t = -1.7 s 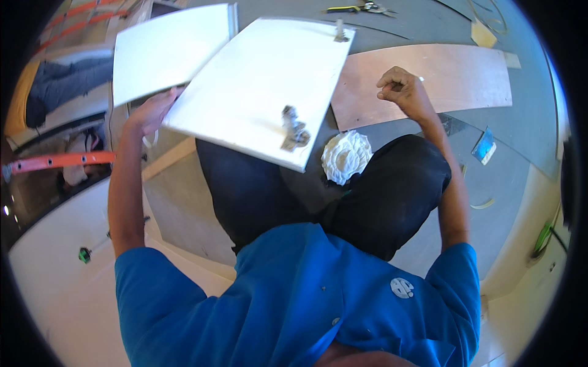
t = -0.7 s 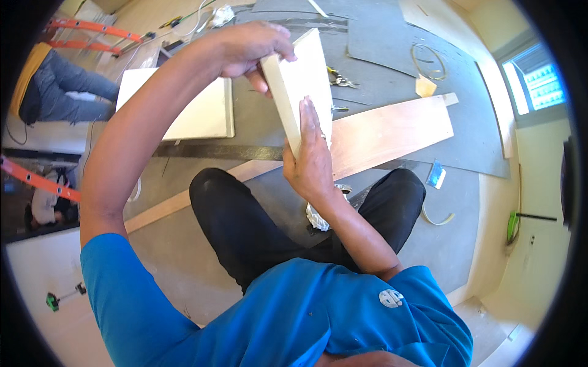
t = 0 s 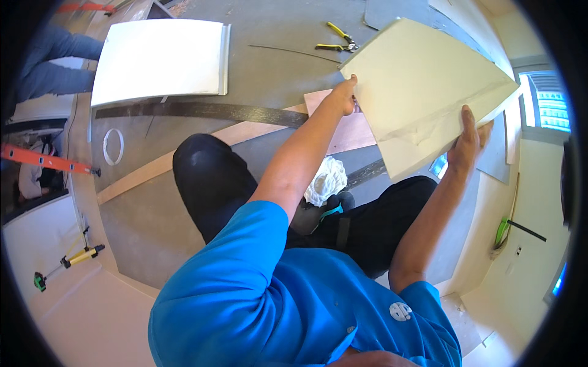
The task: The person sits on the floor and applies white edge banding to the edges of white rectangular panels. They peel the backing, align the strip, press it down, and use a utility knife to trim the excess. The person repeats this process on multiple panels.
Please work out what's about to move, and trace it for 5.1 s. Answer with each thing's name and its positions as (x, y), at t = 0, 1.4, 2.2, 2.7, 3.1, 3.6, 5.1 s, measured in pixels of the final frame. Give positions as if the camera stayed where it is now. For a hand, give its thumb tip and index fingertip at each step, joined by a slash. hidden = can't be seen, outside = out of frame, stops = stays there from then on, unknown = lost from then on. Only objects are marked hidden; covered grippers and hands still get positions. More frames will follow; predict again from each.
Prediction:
white cabinet door with metal hinges: (421, 90) (423, 67) (412, 112) (418, 131) (408, 165) (412, 134) (327, 97)
left hand: (357, 75)/(366, 87) (382, 29)/(370, 34) (406, 117)/(391, 101) (379, 129)/(375, 113) (366, 173)/(372, 157) (365, 125)/(362, 107) (268, 33)/(274, 37)
right hand: (463, 105)/(477, 100) (444, 101)/(431, 80) (496, 117)/(485, 104) (492, 141)/(482, 127) (488, 158)/(479, 139) (484, 122)/(471, 107) (376, 33)/(381, 28)

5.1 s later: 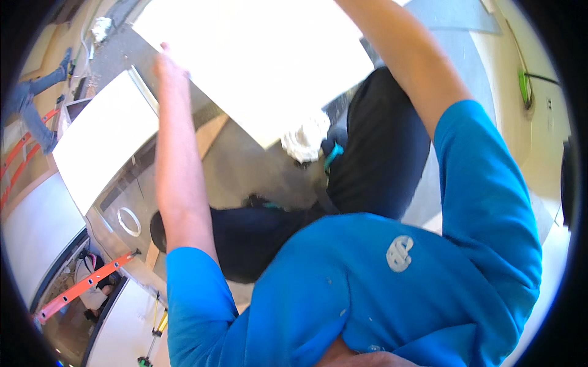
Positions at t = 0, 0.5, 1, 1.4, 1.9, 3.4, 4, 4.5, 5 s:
white cabinet door with metal hinges: (262, 50) (265, 43) (264, 53) (269, 50) (274, 49) (269, 54) (266, 36) outside outside
left hand: (163, 42)/(174, 39) (201, 51)/(206, 59) (210, 54)/(217, 59) (230, 88)/(234, 87) (255, 101)/(262, 101) (298, 134)/(291, 130) (275, 125)/(274, 123) (144, 70)/(156, 89) unknown
right hand: outside outside (303, 1)/outside (342, 109)/(336, 109) (332, 96)/(326, 100) (339, 96)/(332, 94) (351, 64)/(341, 78) outside outside

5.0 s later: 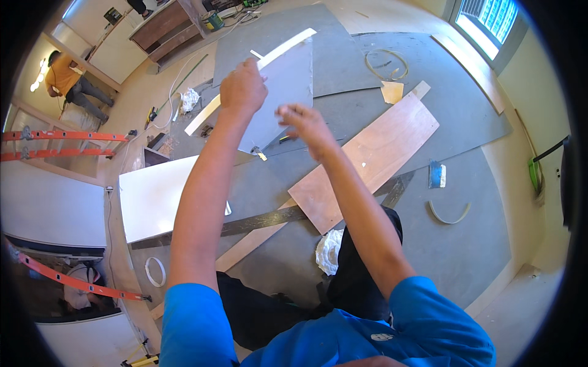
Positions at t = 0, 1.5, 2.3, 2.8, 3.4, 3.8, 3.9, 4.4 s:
white cabinet door with metal hinges: (271, 99) (244, 148) (235, 149) (210, 186) (260, 218) (267, 228) stops
left hand: (266, 77)/(251, 70) (236, 113)/(225, 103) (182, 134)/(180, 128) (184, 189)/(178, 179) (245, 272)/(233, 264) (248, 283)/(244, 277) (247, 280)/(243, 276) (256, 288)/(249, 284)
right hand: (282, 112)/(279, 116) (277, 159)/(277, 154) (288, 121)/(288, 118) (287, 130)/(281, 135) (363, 197)/(342, 188) (343, 208)/(343, 201) (338, 207)/(339, 202) (347, 215)/(350, 210)

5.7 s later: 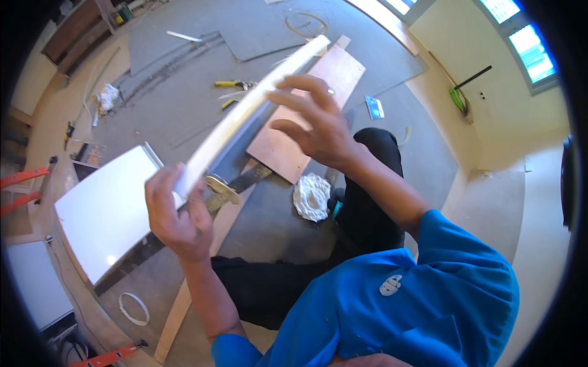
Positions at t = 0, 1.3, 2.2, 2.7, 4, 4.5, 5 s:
white cabinet door with metal hinges: (253, 119) (203, 96) (194, 91) (200, 90) (202, 82) (198, 95) (196, 92)
left hand: (197, 180)/(181, 166) (154, 78)/(143, 70) (146, 64)/(138, 65) (171, 44)/(164, 44) (193, 32)/(190, 24) (125, 106)/(117, 90) (124, 95)/(119, 91)
right hand: (276, 124)/(273, 100) (164, 67)/(156, 55) (158, 50)/(153, 37) (185, 38)/(181, 30) (200, 28)/(197, 17) (176, 65)/(160, 47) (137, 86)/(129, 76)

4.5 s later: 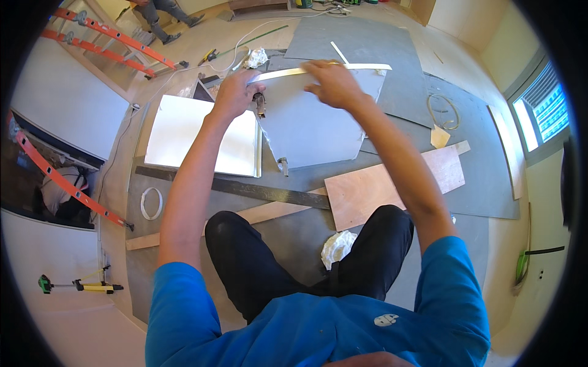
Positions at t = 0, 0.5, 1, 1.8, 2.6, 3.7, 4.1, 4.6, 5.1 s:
white cabinet door with metal hinges: (314, 117) (315, 114) (314, 115) (318, 185) (332, 137) (316, 125) (317, 129) (317, 126) (318, 122)
left hand: (261, 86)/(262, 72) (265, 78)/(263, 72) (269, 86)/(266, 74) (286, 221)/(292, 212) (273, 134)/(279, 118) (284, 110)/(276, 94) (356, 94)/(343, 87) (326, 87)/(314, 72) (318, 77)/(301, 62)
right hand: (311, 85)/(308, 64) (277, 79)/(276, 68) (286, 85)/(285, 69) (333, 215)/(324, 207) (383, 136)/(363, 113) (378, 70)/(380, 78) (356, 70)/(374, 76) (362, 70)/(376, 70) (341, 151)/(343, 155)

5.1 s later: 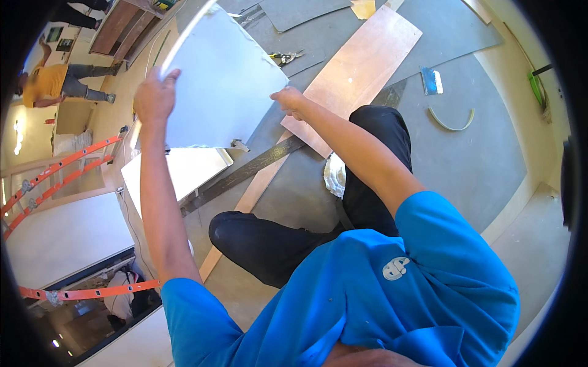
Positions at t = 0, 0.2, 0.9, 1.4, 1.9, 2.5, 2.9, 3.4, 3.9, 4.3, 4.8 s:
white cabinet door with metal hinges: (219, 92) (192, 71) (280, 81) (339, 28) (353, 36) (346, 59) (374, 110) (382, 116) (384, 111) (390, 85) (386, 107)
left hand: (174, 68)/(157, 70) (118, 62)/(109, 66) (203, 125)/(213, 123) (286, 91)/(299, 87) (328, 91)/(337, 89) (334, 131)/(343, 136) (303, 118)/(331, 120) (319, 107)/(331, 100) (325, 109)/(336, 102) (340, 105)/(345, 93) (353, 127)/(353, 116)
right hand: (266, 92)/(276, 92) (284, 79)/(292, 87) (325, 11)/(339, 11) outside outside (386, 28)/outside (438, 106)/(406, 90) (442, 113)/(461, 66) (440, 104)/(441, 95) (470, 135)/(468, 124) (450, 145)/(442, 146)

